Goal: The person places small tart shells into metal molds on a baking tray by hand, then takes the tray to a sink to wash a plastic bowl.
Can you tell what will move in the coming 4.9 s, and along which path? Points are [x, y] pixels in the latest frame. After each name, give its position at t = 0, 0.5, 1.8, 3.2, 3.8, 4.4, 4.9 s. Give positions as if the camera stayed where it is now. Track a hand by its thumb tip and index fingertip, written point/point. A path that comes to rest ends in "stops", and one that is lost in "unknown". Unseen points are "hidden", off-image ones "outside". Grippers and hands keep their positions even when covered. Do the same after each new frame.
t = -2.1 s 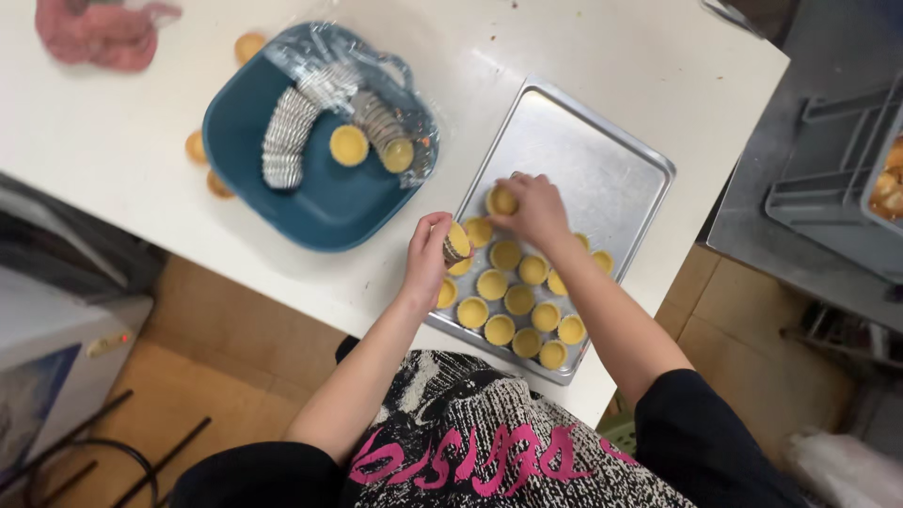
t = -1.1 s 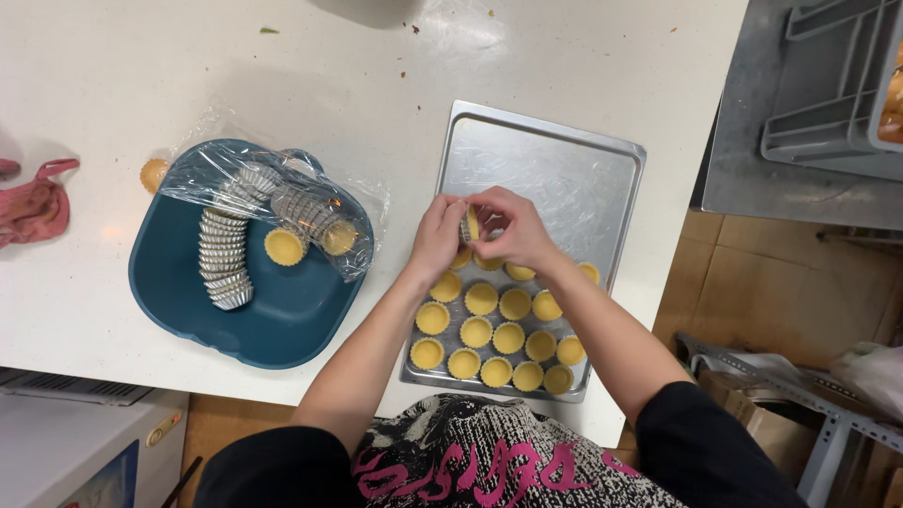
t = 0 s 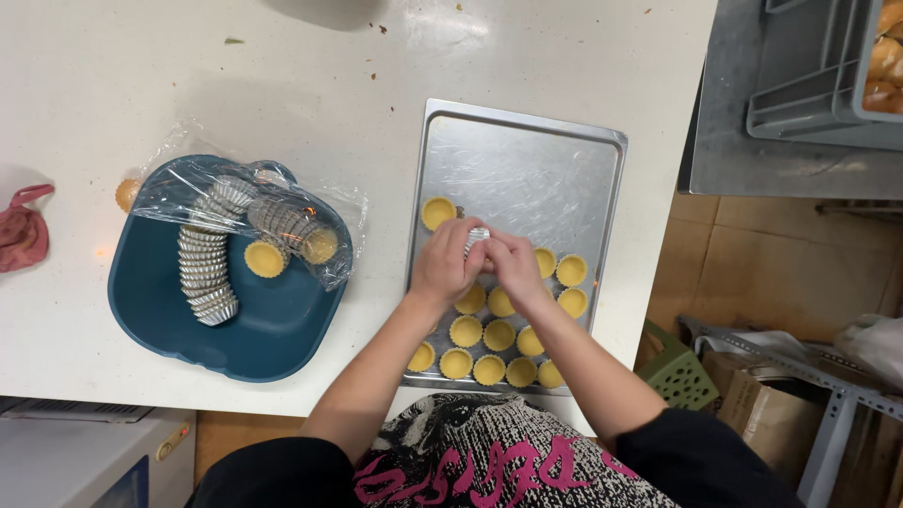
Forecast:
yellow tart shell in foil mold: [477, 241] [523, 216] stops
yellow tart shell in foil mold: hidden hidden hidden [597, 263] [591, 253] [549, 216] [553, 218]
yellow tart shell in foil mold: hidden hidden [287, 311] [483, 320] [474, 316] [501, 279] [565, 291]
left hand: [483, 243]/[476, 223] [482, 195]/[480, 198] [306, 320]/[293, 285] [491, 315]/[478, 298] [481, 312]/[472, 294] [509, 278]/[498, 259] [582, 294]/[566, 268]
right hand: [489, 240]/[471, 230] [503, 225]/[518, 197] [387, 364]/[399, 324] [601, 237]/[582, 237] [585, 228]/[576, 227] [551, 207]/[557, 186] [572, 282]/[547, 266]

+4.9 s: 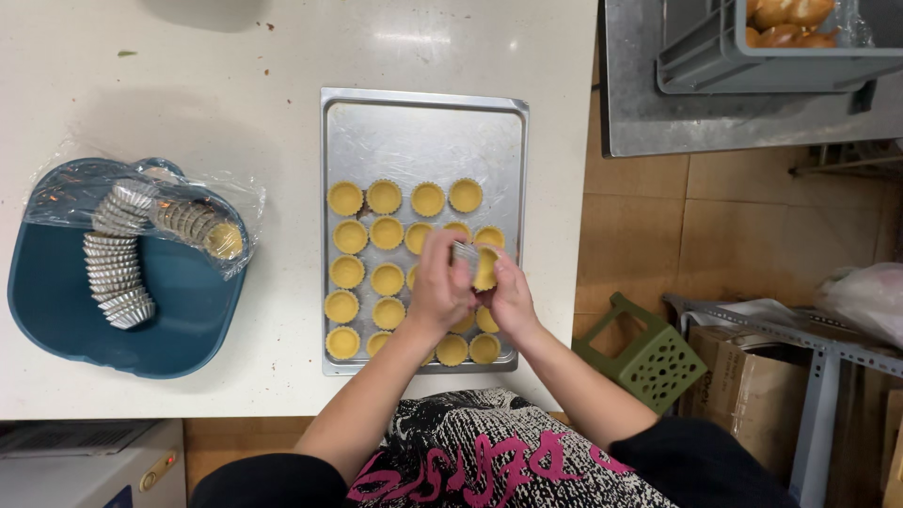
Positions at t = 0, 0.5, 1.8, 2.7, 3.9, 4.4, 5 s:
yellow tart shell in foil mold: [485, 268] [498, 200] hidden [498, 192] stops
yellow tart shell in foil mold: [463, 261] [431, 240] [356, 160] [341, 170] stops
yellow tart shell in foil mold: hidden hidden [393, 154] [380, 176] stops
stack of tart shells in foil molds: [199, 226] [199, 226] [199, 226] [199, 226] [234, 224] [149, 285] [488, 447]
left hand: [481, 263]/[469, 241] [430, 229]/[432, 215] [368, 174]/[357, 128] [226, 256]/[201, 224] [260, 253]/[258, 200] [181, 265]/[188, 245] [490, 377]/[507, 385]
right hand: [493, 258]/[471, 246] [504, 186]/[500, 193] [415, 153]/[412, 146] [363, 295]/[359, 293] [344, 332]/[342, 325] [354, 345]/[352, 337] [512, 407]/[471, 383]

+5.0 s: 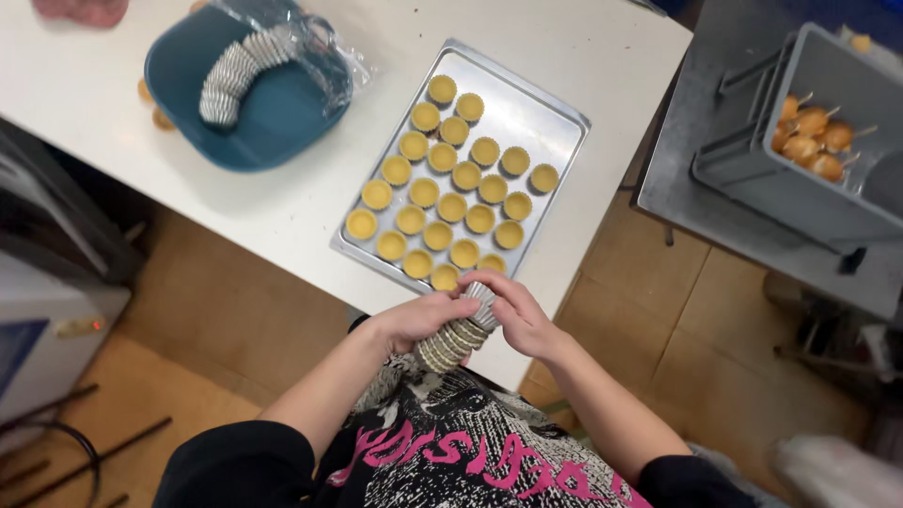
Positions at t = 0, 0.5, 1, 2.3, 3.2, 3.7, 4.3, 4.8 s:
stack of tart shells in foil molds: [454, 339] [503, 365] [567, 307] [548, 221] [535, 247] [540, 225] [546, 231] [531, 241]
yellow tart shell in foil mold: hidden hidden [591, 170] [476, 152] stops
left hand: [476, 301]/[482, 326] [514, 327]/[534, 357] [541, 271]/[576, 271] [517, 192]/[532, 191] [524, 222]/[510, 218] [569, 210]/[531, 206] [574, 225]/[539, 221] [558, 229]/[516, 228]
right hand: [496, 303]/[465, 283] [528, 327]/[508, 317] [578, 184]/[578, 165] [546, 172]/[525, 162] [519, 188]/[505, 178] [550, 212]/[531, 209] [551, 212]/[535, 214] [542, 205]/[519, 186]

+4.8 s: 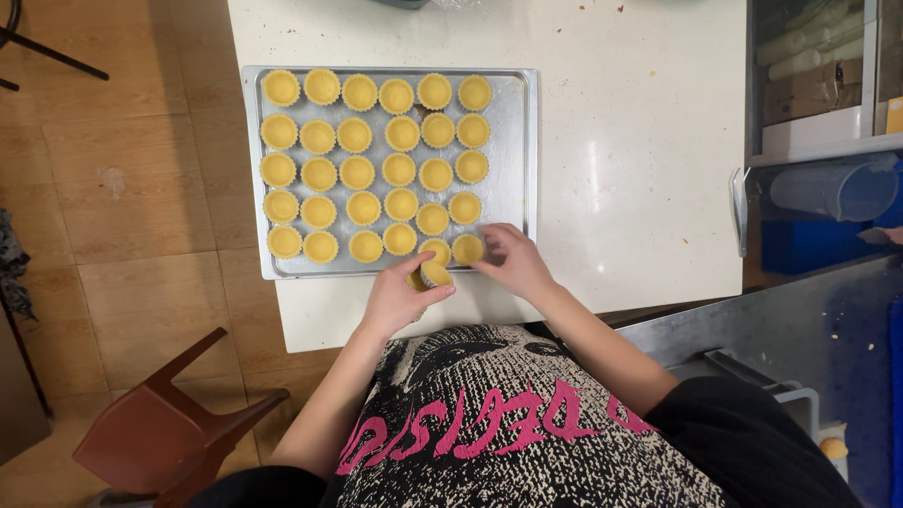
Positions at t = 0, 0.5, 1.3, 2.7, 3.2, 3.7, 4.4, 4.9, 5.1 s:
stack of tart shells in foil molds: [430, 277] [447, 267] [529, 251] [542, 214] [532, 201] [549, 192] [549, 195] [529, 191] [530, 184]
yellow tart shell in foil mold: hidden hidden hidden [529, 173] [508, 168] stops
yellow tart shell in foil mold: hidden hidden hidden [509, 179] [493, 130] [508, 132] stops
left hand: [452, 292]/[434, 255] [480, 286]/[460, 236] [520, 223]/[502, 188] [517, 197]/[507, 167] [501, 149]/[488, 113] [501, 179]/[505, 154] [522, 186]/[521, 153] [546, 195]/[544, 163] [543, 187]/[541, 158]
right hand: [476, 265]/[480, 231] [506, 250]/[507, 244] [549, 239]/[526, 235] [554, 189]/[538, 184] [524, 185]/[523, 170] [565, 179]/[553, 172] [568, 177]/[550, 178] [547, 178]/[527, 179] [550, 170]/[528, 173]

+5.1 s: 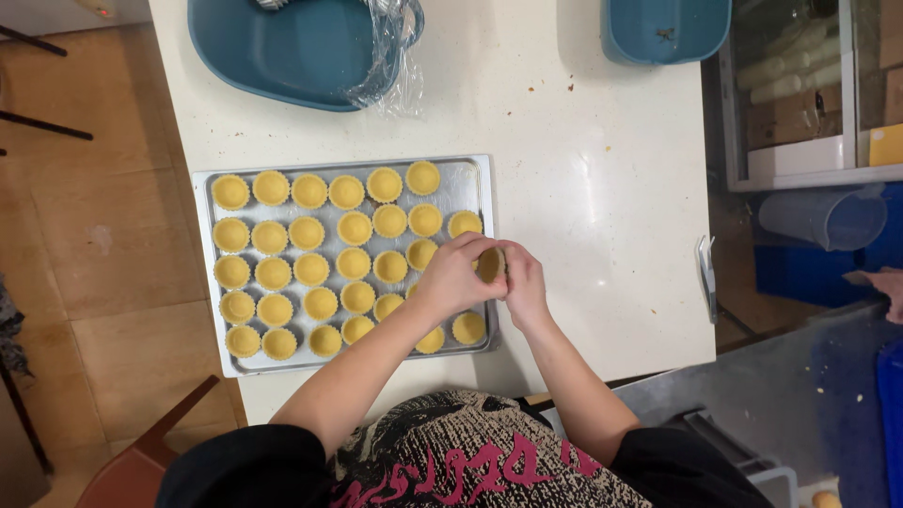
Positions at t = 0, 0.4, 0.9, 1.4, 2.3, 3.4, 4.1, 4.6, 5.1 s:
stack of tart shells in foil molds: [491, 265] [531, 237] [530, 252] [463, 353] [484, 471] outside outside outside outside
left hand: [500, 276]/[497, 245] [491, 188]/[491, 168] [468, 216]/[460, 175] [475, 376]/[467, 332] [489, 507]/[489, 463] outside outside outside outside
right hand: [512, 245]/[492, 246] [551, 220]/[527, 217] [545, 232]/[526, 238] [486, 328]/[461, 320] [508, 457]/[482, 440] outside outside outside outside

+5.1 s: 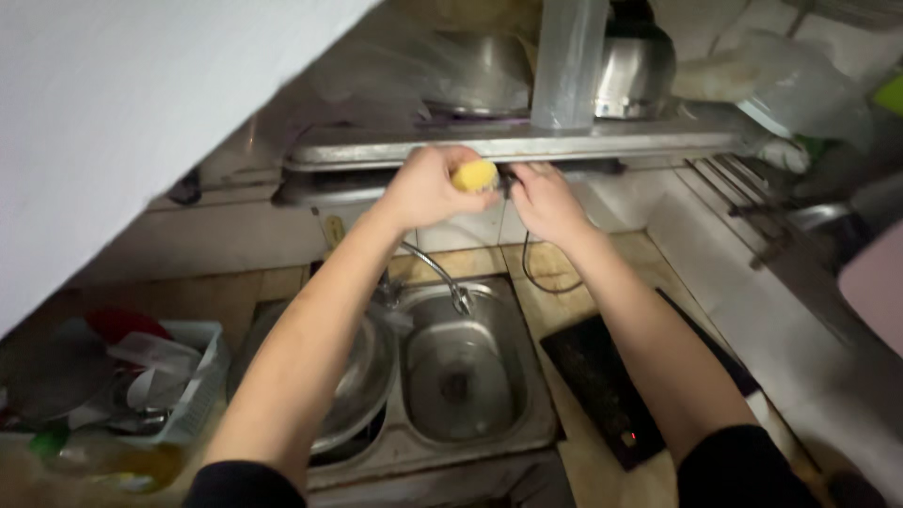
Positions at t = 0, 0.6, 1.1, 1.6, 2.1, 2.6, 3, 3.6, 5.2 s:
stack of tart shells in foil molds: [476, 176] [475, 86] [481, 87] [480, 82] [483, 82] [481, 133] [487, 79] hidden hidden
metal baking tray: hidden [476, 145] [465, 138] [490, 120] [490, 123] [590, 182] [554, 377] hidden hidden
large metal baking tray: [515, 141] [546, 75] [557, 74] [557, 70] [549, 69] [570, 104] [572, 132] hidden hidden
left hand: [494, 200]/[482, 177] [488, 107]/[483, 87] [491, 113]/[488, 86] [494, 103]/[487, 86] [493, 95]/[483, 82] [484, 144]/[474, 136] [529, 93]/[535, 104] outside unknown
right hand: [515, 181]/[508, 166] [503, 159]/[515, 145] [497, 143]/[496, 133] [516, 126]/[518, 130] [518, 121]/[508, 116] [613, 203]/[600, 194] outside/[754, 481] unknown

